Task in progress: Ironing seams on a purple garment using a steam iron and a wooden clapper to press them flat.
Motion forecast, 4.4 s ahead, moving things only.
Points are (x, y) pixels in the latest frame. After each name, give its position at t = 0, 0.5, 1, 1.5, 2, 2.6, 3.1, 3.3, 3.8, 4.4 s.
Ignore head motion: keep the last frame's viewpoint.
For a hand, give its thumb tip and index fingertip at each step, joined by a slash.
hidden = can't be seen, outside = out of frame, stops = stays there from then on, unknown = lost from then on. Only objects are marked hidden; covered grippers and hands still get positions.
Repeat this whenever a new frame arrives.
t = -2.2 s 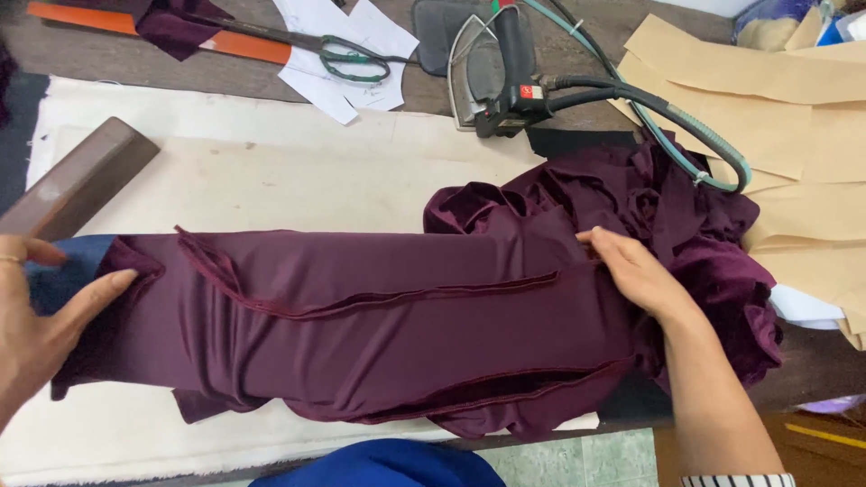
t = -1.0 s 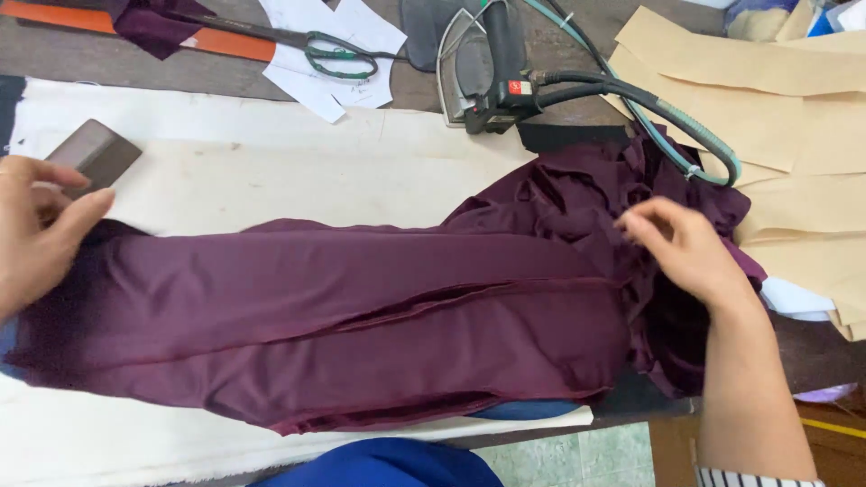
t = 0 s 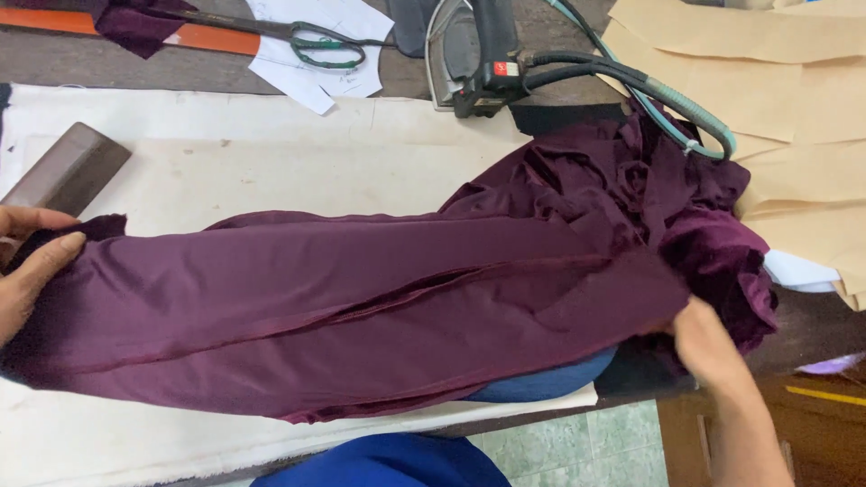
purple velvet garment: (426, 291) (431, 288) (431, 296) (428, 294) (429, 294) (425, 296) (432, 296) (444, 290) (453, 289) (444, 289)
left hand: (78, 236)/(71, 226) (71, 217)/(70, 218) (67, 221)/(68, 220) (66, 222)/(63, 219) (76, 227)/(58, 223) unknown
right hand: (666, 293)/(636, 307) (625, 283)/(617, 239) (728, 424)/(698, 414) (649, 278)/(610, 251) (638, 262)/(630, 250) (669, 267)/(661, 267) (586, 204)/(568, 202) (516, 196)/(503, 218) (534, 178)/(536, 182) (565, 187)/(548, 174)

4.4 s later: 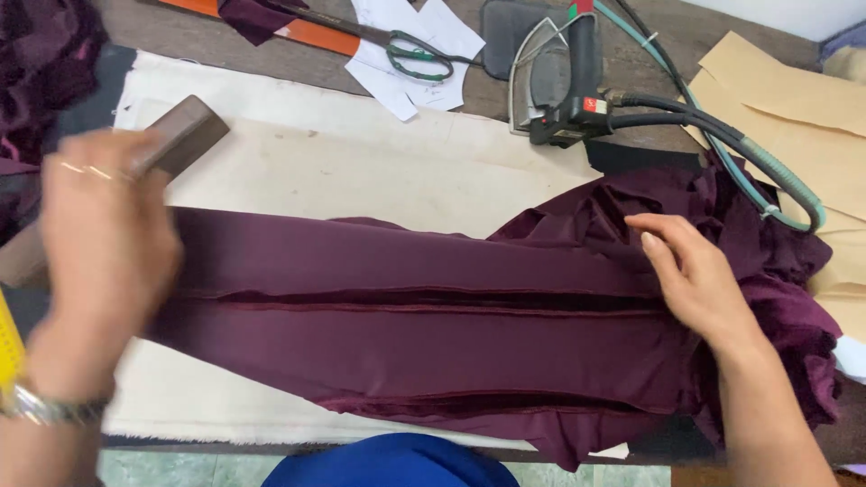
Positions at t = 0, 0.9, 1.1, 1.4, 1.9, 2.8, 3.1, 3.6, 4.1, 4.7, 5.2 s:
purple velvet garment: (487, 311) (477, 316) (465, 321) stops
steam iron: (559, 81) (559, 81) (559, 81) (557, 79) (573, 87) (639, 319) (571, 311) (422, 291) (262, 296) (220, 304) (589, 282)
dark wooden clapper: (162, 146) (162, 146) (162, 146) (162, 146) (162, 146) (162, 146) (162, 146) (162, 146) (162, 146) (101, 191) (15, 177)
left hand: (166, 196)/(172, 151) (311, 336)/(310, 279) (341, 312)/(346, 278) (348, 297)/(351, 258) (348, 296)/(350, 258) (383, 341)/(385, 295) (327, 339)/(320, 292) (197, 316)/(178, 274) (86, 317)/(68, 283) (134, 216)/(106, 176) (91, 219)/(56, 167)
right hand: (643, 238)/(625, 221) (681, 260)/(670, 238) (659, 166)/(644, 152) (590, 48)/(604, 45) (586, 27)/(596, 65) (661, 327)/(656, 301) (587, 320)/(591, 300) (398, 303)/(460, 264) (191, 307)/(302, 273) (138, 317)/(224, 279) (597, 248)/(640, 258)

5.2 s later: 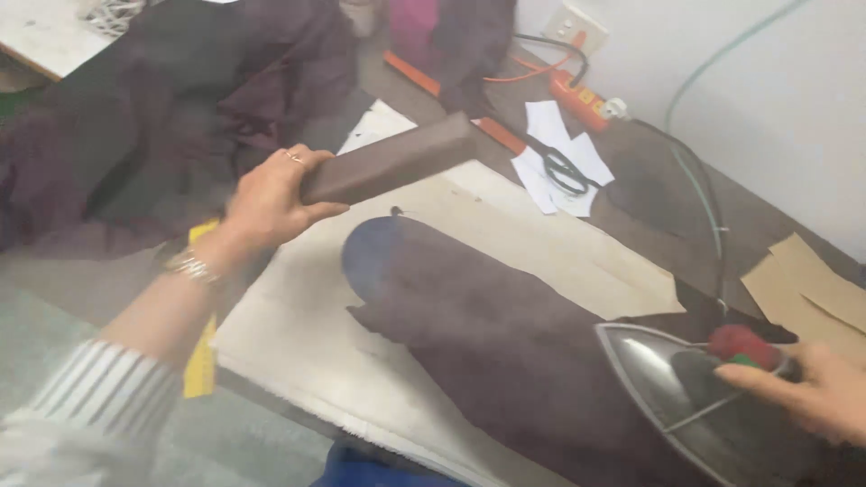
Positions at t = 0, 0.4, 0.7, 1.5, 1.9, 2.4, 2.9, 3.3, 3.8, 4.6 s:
purple velvet garment: (548, 372) (548, 372) (548, 372) (548, 372) (548, 372) (708, 399) (575, 413) (736, 401) (749, 399) (773, 396)
steam iron: (704, 392) outside (824, 356) (671, 237) (686, 234) stops
dark wooden clapper: (359, 172) (456, 299) (644, 367) (361, 168) (383, 177) (464, 197) stops
left hand: (346, 209)/(335, 166) (426, 326)/(440, 272) (569, 385)/(597, 338) (329, 201)/(302, 168) (343, 184)/(319, 206) (400, 211)/(381, 222) unknown
right hand: (719, 366)/(753, 386) outside (838, 296)/(852, 337) (690, 213)/(700, 218) (729, 362)/(699, 366) (735, 402)/(775, 444) outside (757, 407)/(731, 390) (718, 377)/(695, 392) (724, 387)/(715, 390)

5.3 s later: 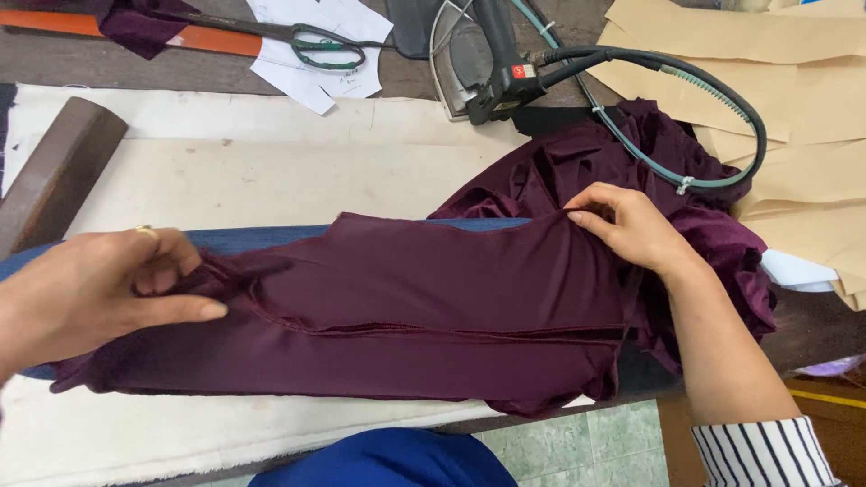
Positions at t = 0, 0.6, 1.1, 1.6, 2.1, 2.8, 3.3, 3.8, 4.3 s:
purple velvet garment: (453, 291) (454, 292) (452, 288) (448, 287) (447, 287) (451, 285) (446, 284) stops
left hand: (218, 310)/(181, 292) (161, 307)/(126, 296) (160, 236)/(152, 221) (303, 249)/(295, 239) (309, 229)/(303, 225) (363, 257)/(368, 245) (374, 260)/(379, 225) (462, 343)/(489, 322) (429, 365)/(456, 338)
right hand: (574, 214)/(566, 212) (565, 210)/(553, 209) (547, 213)/(535, 211) (529, 228)/(520, 220) (529, 216)/(531, 218) (547, 203)/(530, 201) (556, 281)/(547, 283) (553, 331)/(556, 318) (565, 336)/(568, 319)

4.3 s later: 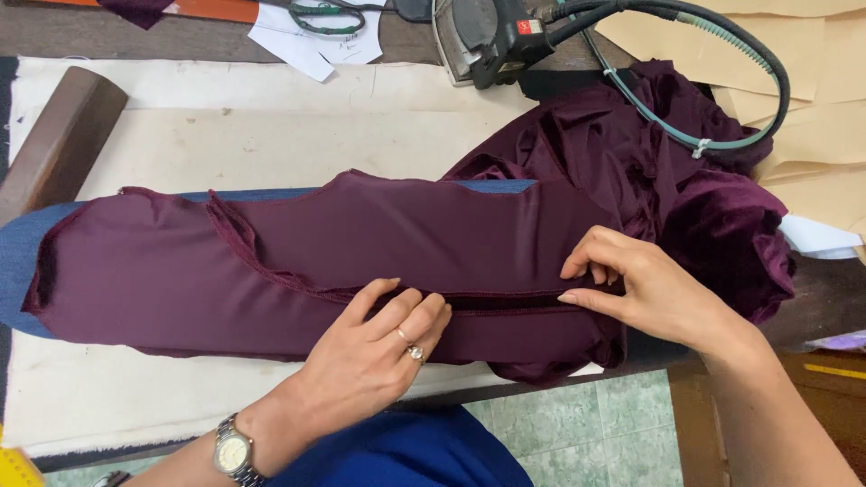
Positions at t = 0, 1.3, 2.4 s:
purple velvet garment: (440, 250) (416, 264) (416, 264)
steam iron: (487, 35) (490, 27) (628, 350)
left hand: (422, 328)/(450, 302) (372, 331)/(395, 315) (362, 339)/(365, 301)
right hand: (565, 302)/(568, 284) outside (670, 368)/(658, 337)

